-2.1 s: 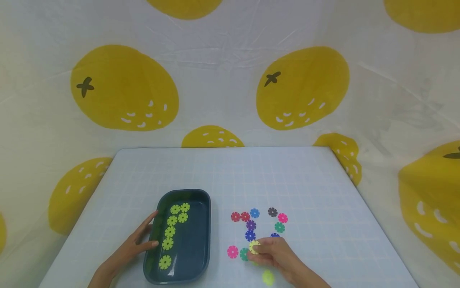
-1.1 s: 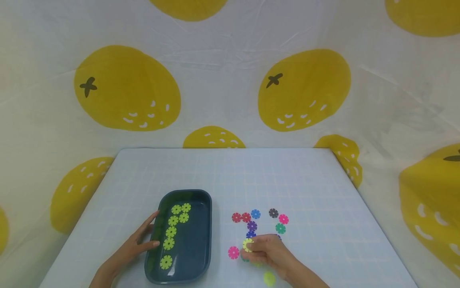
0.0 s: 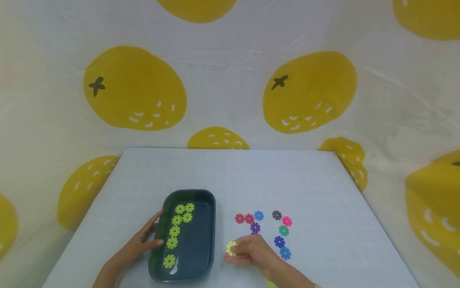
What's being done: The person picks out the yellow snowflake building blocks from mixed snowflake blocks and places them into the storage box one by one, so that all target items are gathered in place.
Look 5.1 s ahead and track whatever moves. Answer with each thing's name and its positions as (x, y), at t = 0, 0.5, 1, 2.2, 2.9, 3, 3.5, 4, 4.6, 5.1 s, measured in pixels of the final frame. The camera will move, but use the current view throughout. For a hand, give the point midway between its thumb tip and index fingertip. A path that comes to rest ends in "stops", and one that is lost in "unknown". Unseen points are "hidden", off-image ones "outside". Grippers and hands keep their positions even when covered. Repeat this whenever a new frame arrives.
yellow snowflake block: (232, 248) (225, 248) (215, 242) (187, 219) (179, 210) (179, 210) (180, 211) (181, 211) (186, 222) (187, 229)
right hand: (227, 251) (220, 250) (210, 244) (182, 219) (176, 211) (176, 210) (178, 210) (179, 213) (184, 224) (186, 230)

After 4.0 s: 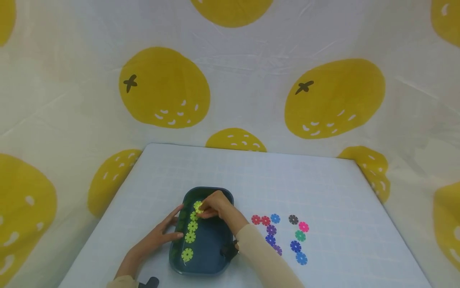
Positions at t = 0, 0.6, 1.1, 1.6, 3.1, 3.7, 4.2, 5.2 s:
yellow snowflake block: (199, 207) (204, 219) (205, 226) stops
right hand: (198, 209) (202, 220) (204, 226) (205, 221) (258, 238) (278, 260) (277, 267) (279, 270)

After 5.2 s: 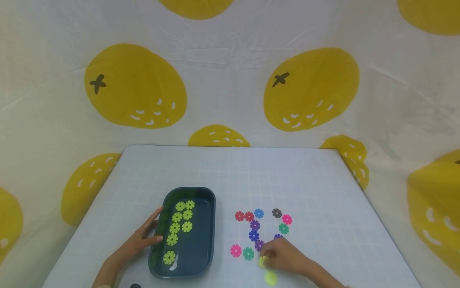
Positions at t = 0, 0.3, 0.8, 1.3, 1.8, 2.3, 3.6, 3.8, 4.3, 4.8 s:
yellow snowflake block: (263, 261) (260, 256) (262, 253) (261, 253) (255, 251) (250, 252) (240, 251) (239, 249) (233, 248) (227, 247)
right hand: (260, 266) (259, 260) (261, 256) (260, 256) (255, 253) (249, 254) (239, 252) (237, 250) (230, 249) (224, 248)

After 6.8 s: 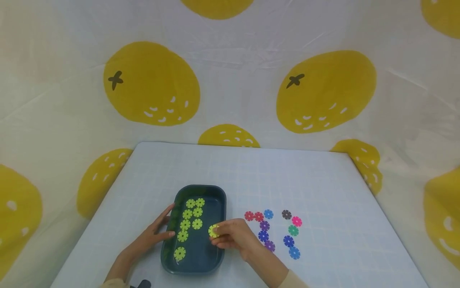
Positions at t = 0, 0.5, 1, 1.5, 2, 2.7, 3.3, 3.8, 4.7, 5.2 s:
yellow snowflake block: (214, 231) (213, 230) (208, 225) (204, 219) (201, 221) (198, 217) (195, 214) (191, 218) (197, 232) (199, 237)
right hand: (210, 233) (209, 231) (204, 226) (201, 219) (199, 221) (195, 218) (192, 215) (190, 219) (196, 233) (198, 237)

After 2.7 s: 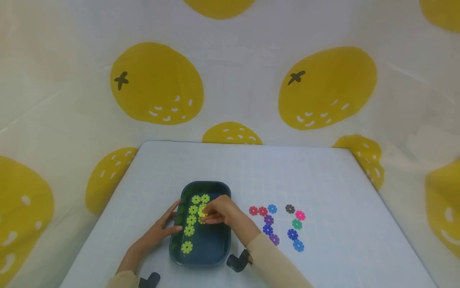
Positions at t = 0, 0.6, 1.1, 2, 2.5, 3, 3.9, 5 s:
yellow snowflake block: (203, 211) (201, 209) (197, 213) (203, 227) (204, 232) stops
right hand: (200, 212) (198, 210) (195, 213) (202, 227) (204, 231) (205, 224) (214, 225) (277, 256)

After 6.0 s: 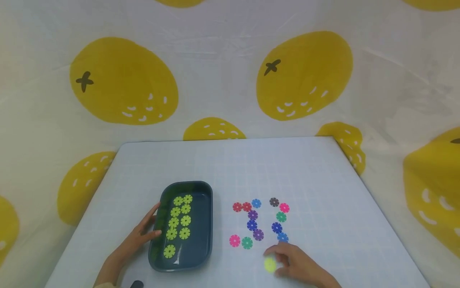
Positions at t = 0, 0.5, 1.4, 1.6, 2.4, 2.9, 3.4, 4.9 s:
yellow snowflake block: (270, 264) (270, 265) (271, 261) (272, 258) (271, 253) (271, 253) (269, 254) (265, 253)
right hand: (268, 269) (269, 270) (268, 267) (268, 263) (268, 254) (268, 255) (266, 255) (263, 255)

